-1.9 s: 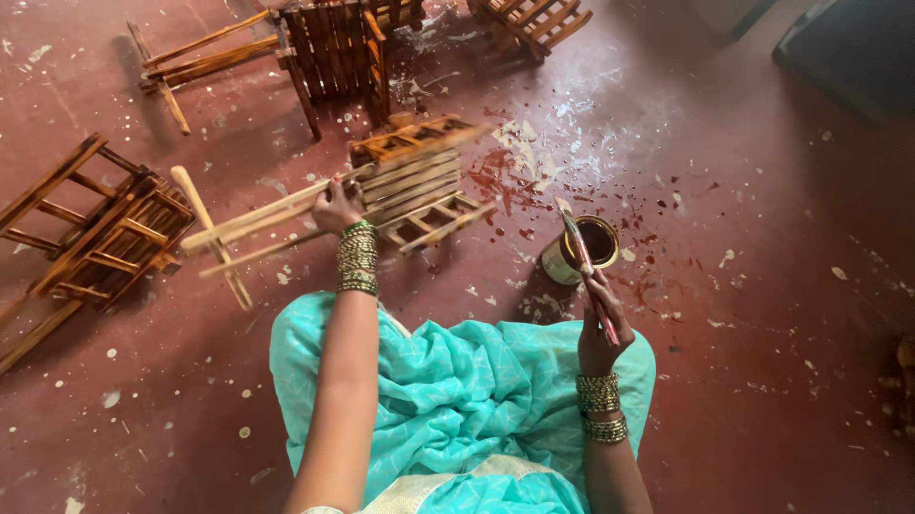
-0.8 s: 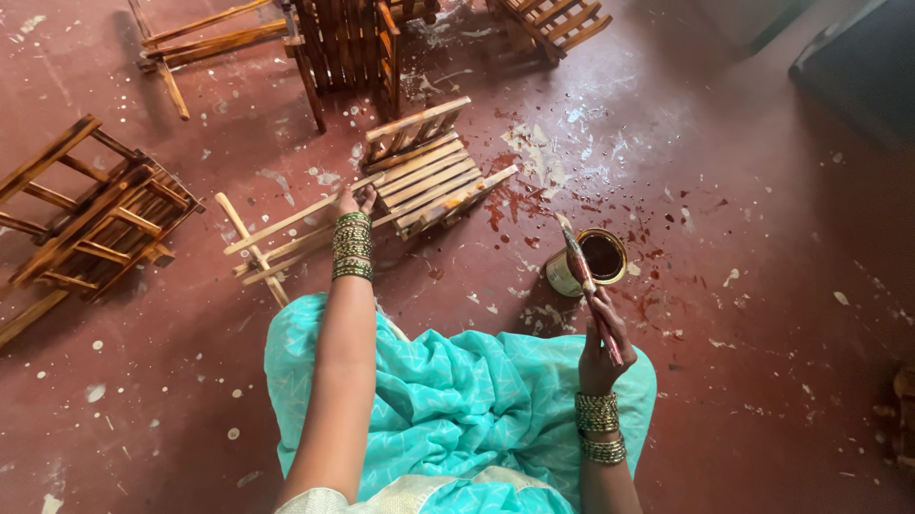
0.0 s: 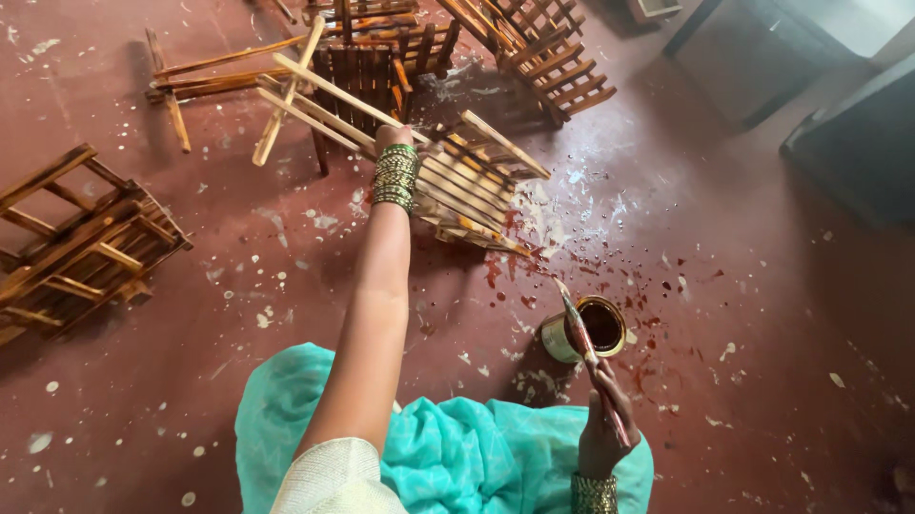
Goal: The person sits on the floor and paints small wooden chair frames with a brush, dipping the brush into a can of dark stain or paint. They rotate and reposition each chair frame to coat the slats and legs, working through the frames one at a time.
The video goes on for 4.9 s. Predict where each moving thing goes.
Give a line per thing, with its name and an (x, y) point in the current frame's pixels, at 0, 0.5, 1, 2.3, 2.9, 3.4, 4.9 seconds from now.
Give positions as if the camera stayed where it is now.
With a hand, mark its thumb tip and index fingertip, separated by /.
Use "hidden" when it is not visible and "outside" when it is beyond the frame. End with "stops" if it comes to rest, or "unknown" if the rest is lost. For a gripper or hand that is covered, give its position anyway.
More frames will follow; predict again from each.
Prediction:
pale slatted wooden frame with long handles: (437, 174) (430, 180) (429, 178) (432, 170) (432, 170) (432, 170) (410, 188)
long red-handled paintbrush: (593, 361) (591, 365) (596, 362) (826, 394) (885, 345) (692, 321) (694, 347)
left hand: (409, 120)/(410, 133) (411, 129)/(413, 137) (410, 122)/(412, 128) outside (110, 204)/(121, 196) (393, 104)/(395, 106) (348, 174)/(343, 166)
right hand: (595, 388)/(603, 373) (594, 395)/(602, 379) (598, 392)/(607, 376) (862, 416)/(880, 404) (892, 355)/(885, 342) (706, 314)/(689, 306) (704, 350)/(697, 335)

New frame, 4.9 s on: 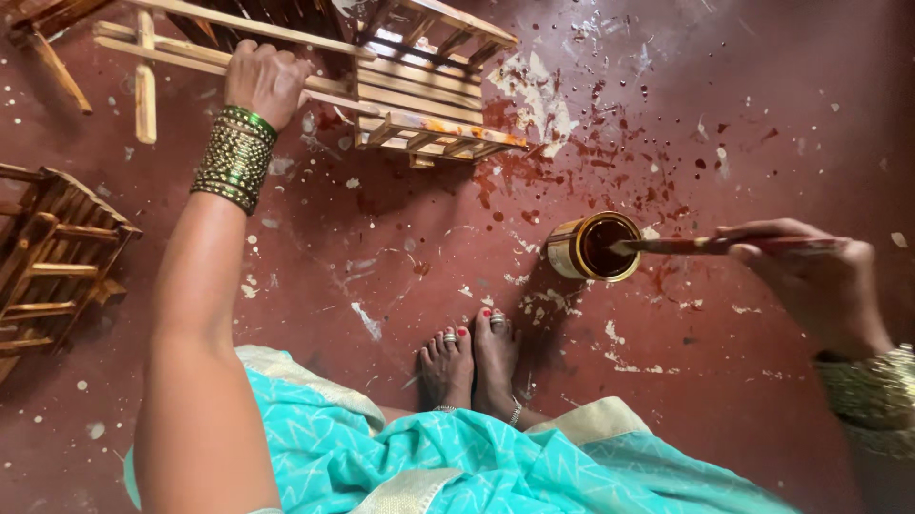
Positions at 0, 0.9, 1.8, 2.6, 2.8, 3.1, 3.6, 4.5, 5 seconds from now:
long red-handled paintbrush: (726, 246) (658, 247) (662, 255) (708, 243) (705, 246) (715, 245) (721, 243) (771, 127) (665, 33)
left hand: (308, 84)/(298, 75) (314, 72)/(309, 87) (315, 64)/(309, 89) (314, 68)/(307, 86) (315, 67)/(308, 85) (316, 67)/(308, 85) (318, 61)/(310, 85) (311, 70)/(309, 67) (310, 73)/(309, 82)
right hand: (738, 249)/(731, 232) (651, 255)/(653, 233) (667, 267)/(665, 248) (748, 242)/(733, 230) (739, 244)/(725, 232) (756, 240)/(742, 231) (768, 239)/(750, 231) (880, 143)/(840, 131) (755, 70)/(729, 52)

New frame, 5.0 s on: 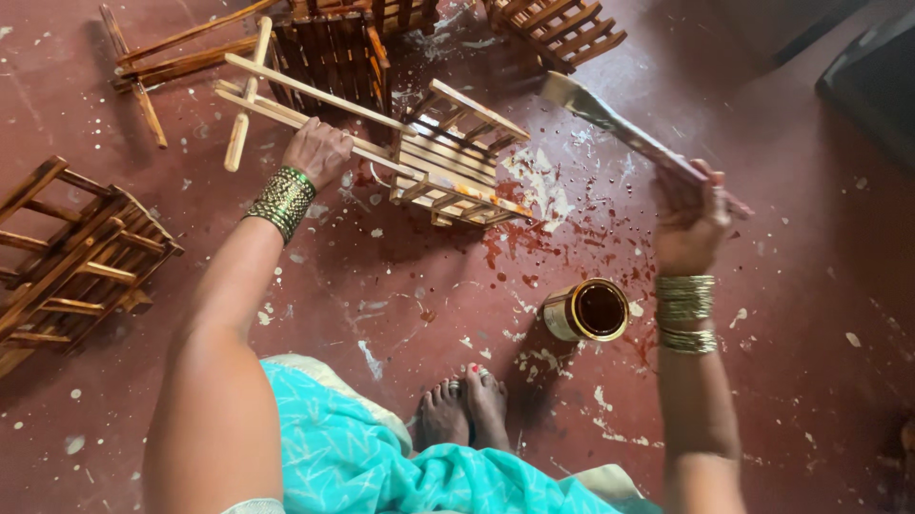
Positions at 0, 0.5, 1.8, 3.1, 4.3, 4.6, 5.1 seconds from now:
long red-handled paintbrush: (646, 144) (545, 143) (504, 121) (447, 146) (553, 161) (587, 174) (575, 191)
right hand: (719, 180)/(697, 164) (598, 170)/(585, 160) (544, 127)/(536, 122) (457, 210)/(446, 191) (576, 166)/(579, 158) (604, 171)/(606, 166) (608, 205)/(603, 196)

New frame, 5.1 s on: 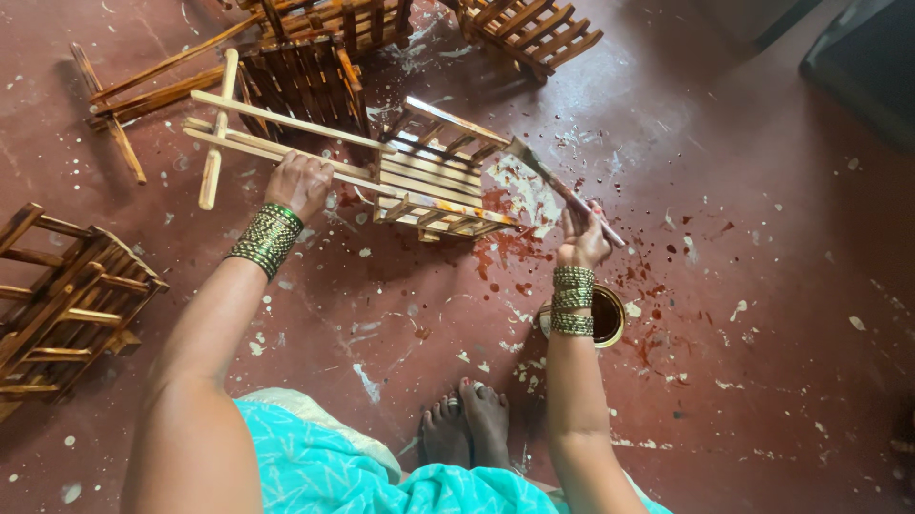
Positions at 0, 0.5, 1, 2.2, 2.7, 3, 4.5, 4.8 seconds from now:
long red-handled paintbrush: (566, 193) (562, 183) (540, 194) (465, 155) (463, 162) (450, 163) (485, 167) (469, 174)
right hand: (600, 204)/(594, 196) (598, 204)/(591, 194) (581, 208)/(568, 202) (470, 169)/(468, 156) (466, 171)/(464, 156) (456, 172)/(454, 159) (492, 178)/(490, 161) (472, 183)/(470, 170)

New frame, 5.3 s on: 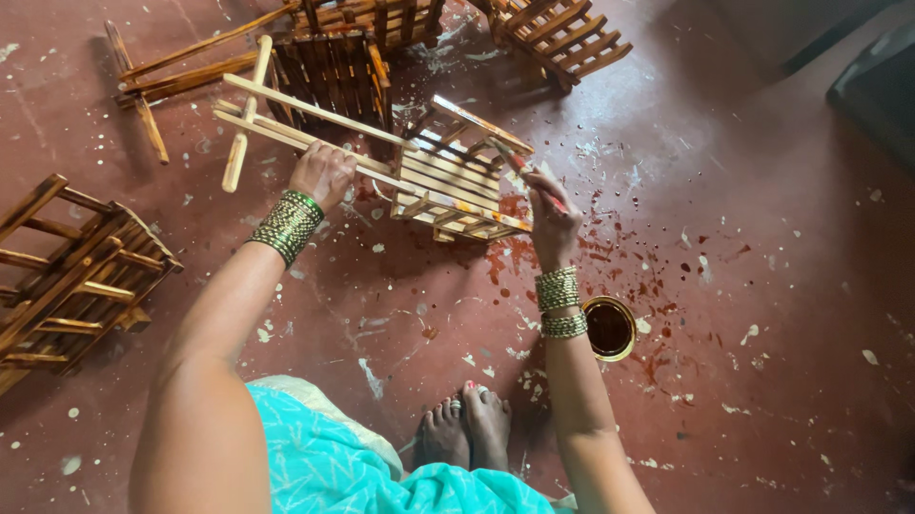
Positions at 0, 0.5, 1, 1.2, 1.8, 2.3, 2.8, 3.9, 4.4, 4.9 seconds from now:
pale slatted wooden frame with long handles: (417, 167) (416, 169) (416, 170) (416, 169) (416, 171) (415, 170) (416, 170) (416, 169) (395, 170) (382, 168)
long red-handled paintbrush: (526, 173) (520, 179) (524, 179) (510, 183) (527, 187) (530, 190) (560, 181) (624, 336) (629, 343) (595, 343)
left hand: (352, 161)/(349, 164) (350, 161)/(349, 164) (350, 160)/(348, 164) (350, 162)/(348, 163) (352, 162)/(349, 165) (350, 161)/(348, 163) (354, 164)/(350, 164) (319, 139)/(316, 142) (276, 140)/(265, 146) (241, 151)/(254, 142)
right hand: (533, 191)/(533, 177) (523, 189)/(521, 175) (523, 183)/(520, 170) (505, 178)/(503, 165) (527, 186)/(529, 173) (529, 192)/(527, 181) (576, 175)/(571, 170) (626, 353)/(620, 334) (630, 350)/(629, 335) (588, 350)/(588, 333)

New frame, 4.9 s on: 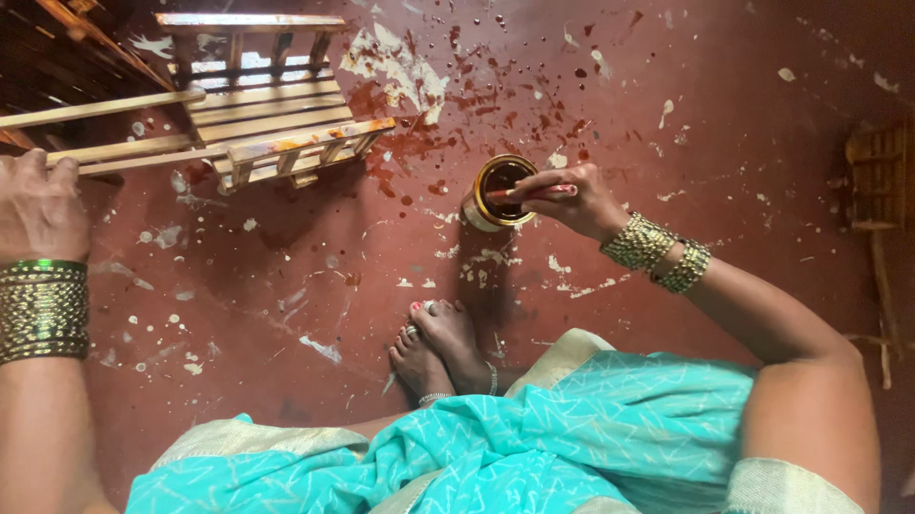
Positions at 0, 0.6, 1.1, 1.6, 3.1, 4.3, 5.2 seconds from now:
pale slatted wooden frame with long handles: (229, 117) (226, 120) (227, 123) (224, 122) (261, 107) stops
long red-handled paintbrush: (530, 194) (536, 178) (534, 193) (527, 208) (635, 122) (374, 66) (373, 59)
left hand: (57, 188)/(61, 169) (51, 170)/(36, 162) (54, 172)/(35, 164) (43, 177)/(29, 164) (83, 129)/(100, 157) (96, 137)/(105, 153) (90, 135)/(103, 155)
right hand: (527, 204)/(520, 189) (533, 192)/(526, 177) (524, 201)/(517, 188) (524, 216)/(515, 204) (665, 106)/(660, 95) (378, 47)/(377, 30) (354, 48)/(353, 42)

